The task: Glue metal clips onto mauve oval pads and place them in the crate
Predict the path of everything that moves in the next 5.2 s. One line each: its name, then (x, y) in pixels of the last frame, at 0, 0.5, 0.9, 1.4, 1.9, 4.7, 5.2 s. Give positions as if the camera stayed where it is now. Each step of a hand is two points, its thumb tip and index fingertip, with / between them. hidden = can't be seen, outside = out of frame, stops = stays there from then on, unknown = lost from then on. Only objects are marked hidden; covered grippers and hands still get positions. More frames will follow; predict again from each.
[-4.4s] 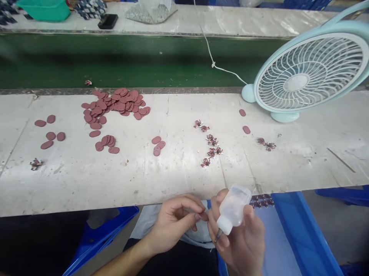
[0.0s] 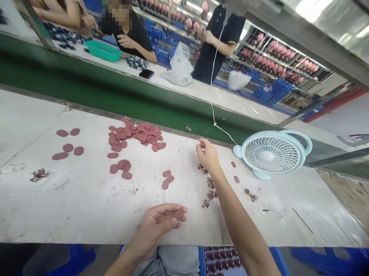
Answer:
mauve oval pad: (179, 215) (175, 215) (182, 221) (182, 227) (183, 230) outside hidden
metal clip: (189, 129) (191, 129) (183, 213) (182, 218) (181, 221) outside hidden
left hand: (178, 217)/(180, 208) (174, 218)/(178, 208) (180, 226)/(180, 216) (183, 235)/(181, 235) (182, 236)/(181, 236) unknown
right hand: (197, 144)/(198, 142) (188, 125)/(191, 124) (190, 222)/(191, 219) (188, 231)/(188, 229) (188, 236)/(190, 232) outside unknown

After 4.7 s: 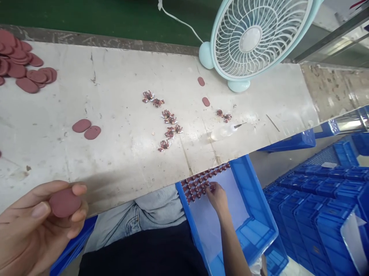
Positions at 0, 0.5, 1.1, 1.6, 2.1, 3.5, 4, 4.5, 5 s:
translucent glue bottle: (223, 133) (223, 133) (223, 133) (222, 134) (183, 181) (192, 210) (186, 213) (179, 217) (170, 223)
mauve oval pad: hidden hidden (97, 207) (126, 206) (143, 199) (130, 209) (124, 208) stops

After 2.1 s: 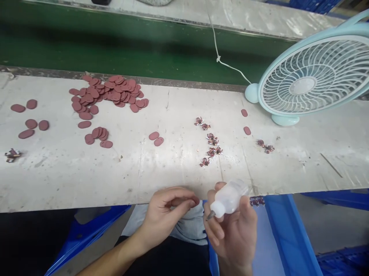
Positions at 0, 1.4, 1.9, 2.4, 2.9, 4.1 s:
translucent glue bottle: (229, 198) (246, 228) (244, 227) (242, 227) (240, 226) (252, 162)
mauve oval pad: (195, 202) (190, 206) (189, 204) (189, 204) (188, 204) (169, 197)
metal clip: (218, 150) (218, 150) (218, 150) (218, 150) (218, 150) (211, 166)
left hand: (194, 202)/(194, 199) (187, 211)/(191, 196) (186, 210)/(190, 197) (186, 209)/(190, 196) (186, 208)/(189, 195) (166, 198)/(170, 188)
right hand: (246, 195)/(220, 187) (224, 221)/(229, 202) unknown

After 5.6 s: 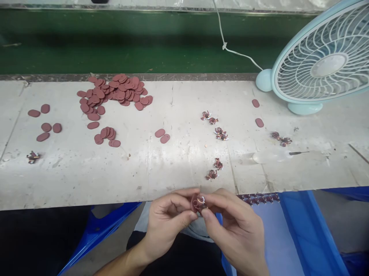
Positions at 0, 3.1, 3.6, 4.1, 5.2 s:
translucent glue bottle: (270, 156) (270, 156) (270, 156) (282, 173) hidden
mauve oval pad: (197, 203) (252, 212) hidden hidden hidden
metal clip: (201, 202) (255, 211) hidden hidden hidden
mauve oval pad: (160, 133) hidden (159, 196) (193, 204) (197, 206)
right hand: (202, 209)/(198, 198) (251, 210)/(253, 209) (309, 208)/(279, 199) (306, 172)/(274, 165) unknown

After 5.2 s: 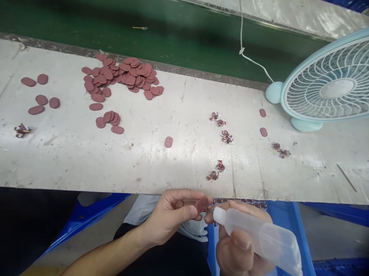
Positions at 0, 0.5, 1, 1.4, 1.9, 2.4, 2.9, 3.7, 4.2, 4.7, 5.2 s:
translucent glue bottle: hidden (266, 242) (263, 242) (263, 167) (271, 169) stops
mauve oval pad: (201, 205) (201, 206) (203, 205) (196, 200) (189, 195) (197, 200) (200, 205) (204, 203) (223, 208) (253, 222) (234, 223)
metal clip: (220, 166) (220, 166) (220, 166) (220, 166) (221, 166) (217, 206) (206, 205) (208, 200) (228, 205) (257, 224) (237, 225)
mauve oval pad: (168, 142) (168, 142) (168, 142) (168, 142) (168, 142) (168, 142) (168, 142) (168, 142) (168, 142) (169, 141) (165, 162)
left hand: (199, 210)/(204, 195) (199, 210)/(205, 196) (201, 209)/(205, 196) (194, 201)/(199, 190) (187, 195)/(192, 184) (194, 207)/(196, 192) (198, 214)/(197, 211) (200, 209)/(200, 211) (208, 206)/(209, 195) (175, 148)/(176, 146) (179, 167)/(182, 163)

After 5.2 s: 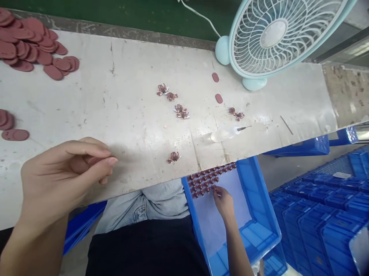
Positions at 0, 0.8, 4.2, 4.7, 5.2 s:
translucent glue bottle: (224, 134) (224, 134) (205, 200) (218, 135) (218, 135)
mauve oval pad: (95, 161) hidden (148, 192) (138, 183) (137, 183)
left hand: (115, 161)/(109, 156) (98, 174)/(112, 162) (143, 197)/(148, 181) (132, 187)/(137, 175) (132, 187)/(136, 174)
right hand: (212, 189)/(214, 187) (228, 181)/(227, 176) (199, 202)/(189, 177) (235, 141)/(223, 131) (175, 158)/(170, 155)

